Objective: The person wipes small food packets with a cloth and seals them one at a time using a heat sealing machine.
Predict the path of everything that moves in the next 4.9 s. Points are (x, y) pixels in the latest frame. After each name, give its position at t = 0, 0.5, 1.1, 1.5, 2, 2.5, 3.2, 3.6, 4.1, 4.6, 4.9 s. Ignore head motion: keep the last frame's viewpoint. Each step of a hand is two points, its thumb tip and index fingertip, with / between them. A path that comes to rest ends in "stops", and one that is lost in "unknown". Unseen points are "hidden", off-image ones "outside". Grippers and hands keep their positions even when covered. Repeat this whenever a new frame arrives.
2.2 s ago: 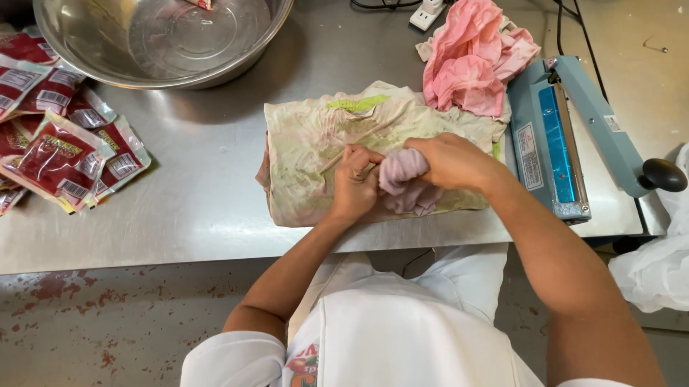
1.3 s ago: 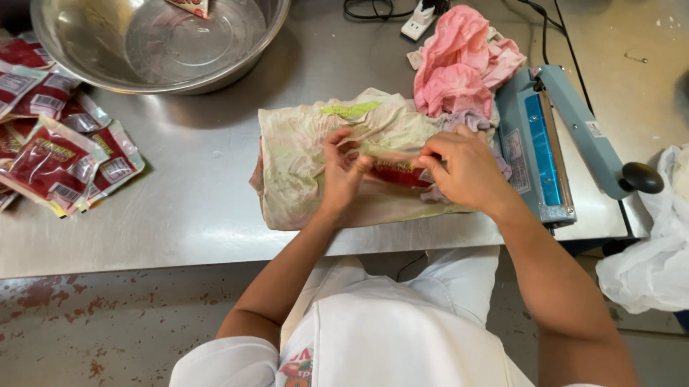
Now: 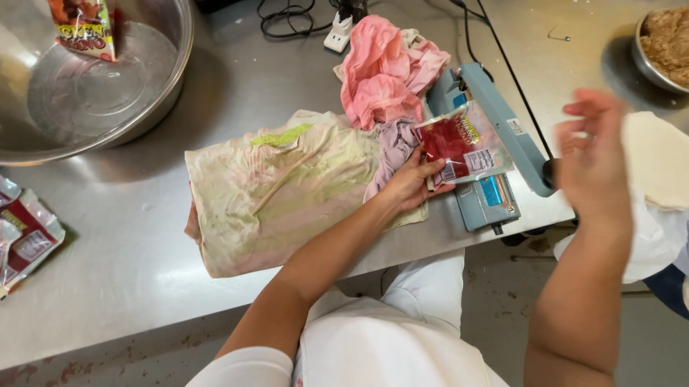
lilac wiping cloth: (394, 148) (394, 148) (394, 148) (394, 148) (394, 148) (394, 148) (394, 148) (389, 167) (334, 209) (335, 210) (365, 191)
red food packet: (463, 146) (456, 144) (454, 145) (461, 144) (455, 146) (453, 144) (422, 147) (328, 203) (323, 173) (327, 179) (329, 198)
left hand: (444, 162)/(434, 141) (441, 159)/(434, 139) (435, 144)/(438, 140) (441, 151)/(438, 139) (437, 151)/(437, 138) (436, 151)/(439, 139) (402, 162)/(399, 131) (292, 205)/(281, 199) (289, 221)/(286, 221) stops
right hand: (581, 125)/(583, 98) (528, 182)/(528, 160) (527, 186)/(530, 171) (546, 169)/(547, 149) (530, 186)/(523, 183) (530, 185)/(524, 182) (539, 148)/(537, 131) (395, 153)/(408, 128) (304, 231)/(297, 205) (313, 249)/(315, 229) (374, 205)/(375, 186)

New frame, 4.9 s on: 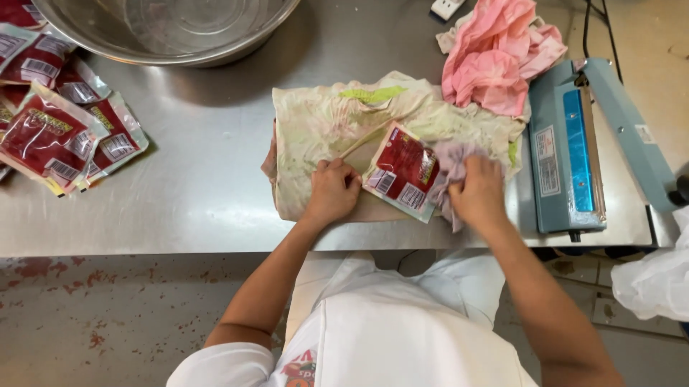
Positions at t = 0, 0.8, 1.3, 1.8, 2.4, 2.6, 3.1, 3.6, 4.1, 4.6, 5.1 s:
lilac wiping cloth: (452, 172) (426, 178) (459, 141) (434, 190) (465, 191) (466, 190) (466, 194) (441, 197) (426, 205) (463, 195) (454, 170)
red food packet: (405, 172) (387, 151) (405, 176) (398, 169) (407, 174) (399, 165) (396, 163) (398, 160) (401, 164) stops
left hand: (359, 184)/(355, 187) (357, 185)/(354, 184) (363, 181)/(359, 180) (352, 172)/(346, 171) (376, 183)/(373, 168) (417, 210)/(412, 194) (398, 199)/(402, 195) (414, 192)/(406, 196) (399, 218)/(396, 214) (408, 216)/(403, 222) (408, 218)/(405, 222)
right hand: (450, 189)/(457, 170) (396, 231)/(391, 205) (443, 160)/(458, 148) (425, 216)/(412, 195) (461, 216)/(456, 193) (465, 215)/(466, 193) (458, 212)/(464, 198) (431, 219)/(422, 205) (426, 230)/(416, 227) (462, 185)/(453, 168) (456, 188)/(438, 169)

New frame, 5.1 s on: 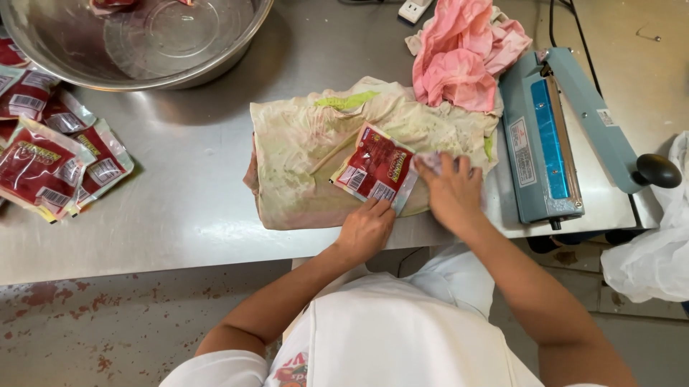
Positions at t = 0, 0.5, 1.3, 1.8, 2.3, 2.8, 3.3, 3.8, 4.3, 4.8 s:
lilac wiping cloth: (433, 164) (375, 156) (440, 146) (386, 122) (417, 186) (448, 176) (451, 179) (442, 178) (437, 180) (446, 166)
red food packet: (378, 168) (396, 158) (377, 171) (366, 175) (374, 169) (375, 162) (375, 161) (372, 159) (375, 162) (382, 151)
left hand: (391, 215)/(388, 220) (333, 179)/(328, 180) (334, 179)/(329, 181) (332, 180)/(327, 181) (336, 178)/(329, 179) (407, 203)/(399, 192) (392, 193)/(389, 192) (399, 191)/(390, 194) (389, 213)/(390, 213) (410, 201)/(399, 178)
right hand: (436, 182)/(418, 165) (351, 185)/(349, 173) (428, 171)/(426, 153) (378, 147)/(380, 137) (408, 208)/(401, 198) (443, 205)/(441, 189) (444, 205)/(443, 186) (419, 199)/(409, 188) (417, 197)/(410, 192) (447, 170)/(444, 151)

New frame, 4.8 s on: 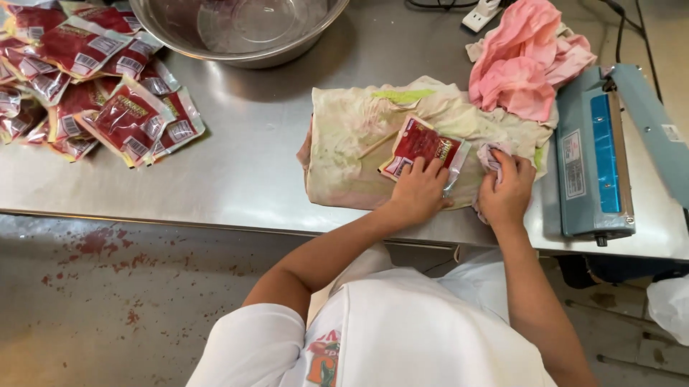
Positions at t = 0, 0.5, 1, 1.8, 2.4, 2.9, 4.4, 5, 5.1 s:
lilac wiping cloth: (492, 167) (489, 162) (491, 166) (488, 175) (485, 165) (483, 163) (545, 158) stops
red food packet: (425, 153) (423, 150) (417, 158) (260, 202) (109, 107) stops
red food packet: outside outside outside outside outside outside (462, 166) (462, 182) (463, 182)
left hand: (450, 198)/(442, 174) (441, 164)/(436, 156) (430, 199)/(430, 186) (223, 177)/(225, 179) outside outside (455, 153)/(450, 155) (440, 175)/(440, 161) (443, 172)/(440, 161)
right hand: (493, 172)/(493, 152) (491, 174)/(491, 153) (491, 179)/(492, 159) (494, 182)/(492, 163) (493, 180)/(490, 161) (488, 176)/(481, 159) (477, 157)/(485, 152) (498, 180)/(496, 179) (498, 179)/(497, 178)

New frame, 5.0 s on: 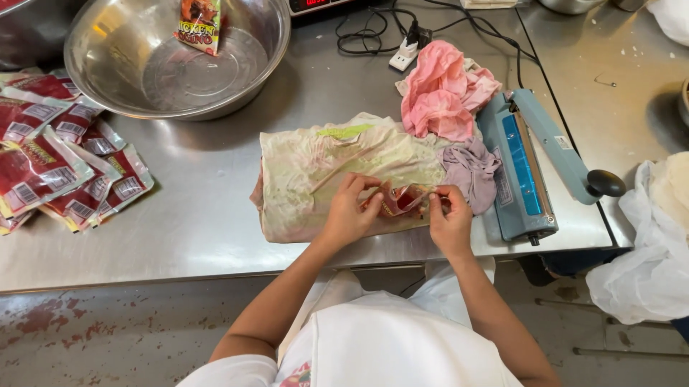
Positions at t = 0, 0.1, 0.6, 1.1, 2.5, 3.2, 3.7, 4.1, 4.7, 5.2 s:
lilac wiping cloth: (470, 172) (470, 172) (470, 172) (470, 172) (349, 193) (391, 193) (470, 150) (349, 199) (424, 188) (454, 140)
red food packet: (405, 200) (405, 200) (401, 196) (397, 200) hidden hidden (394, 195) (390, 196) stops
left hand: (381, 197)/(379, 184) (384, 193)/(379, 184) (363, 178)/(368, 181) (359, 188)/(364, 189) (364, 192)/(361, 190) (363, 190)/(364, 192) (362, 182)/(362, 182) (356, 188)/(359, 181) (362, 185)/(364, 188) (361, 182)/(364, 183)
right hand: (435, 194)/(433, 194) (435, 194)/(433, 193) (445, 190)/(443, 192) (440, 199)/(438, 200) (353, 223)/(344, 159) (408, 195)/(402, 193) (462, 192)/(468, 147) (363, 220)/(341, 164) (445, 197)/(433, 180) (398, 185)/(401, 184)

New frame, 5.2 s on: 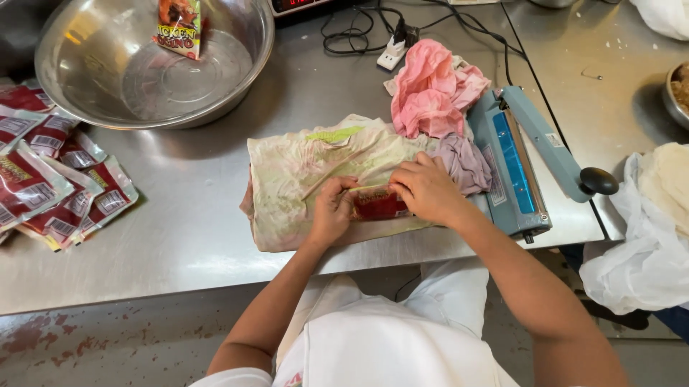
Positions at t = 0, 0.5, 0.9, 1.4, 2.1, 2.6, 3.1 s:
red food packet: (379, 203) (475, 217) (503, 177) (489, 159) (484, 155) stops
blue heat sealer with lever arm: (525, 158) (525, 158) (525, 158) (517, 149) stops
left hand: (353, 187)/(356, 189) (444, 211)/(451, 207) (487, 183)/(483, 176) (478, 168)/(471, 154) (476, 153)/(472, 151) (476, 162)/(471, 154) (474, 163)/(470, 154)
right hand: (390, 189)/(394, 188) (507, 211)/(505, 217) (549, 170)/(547, 182) (569, 148)/(582, 127) (548, 190)/(549, 178) (549, 193)/(549, 185) (558, 180)/(549, 176)

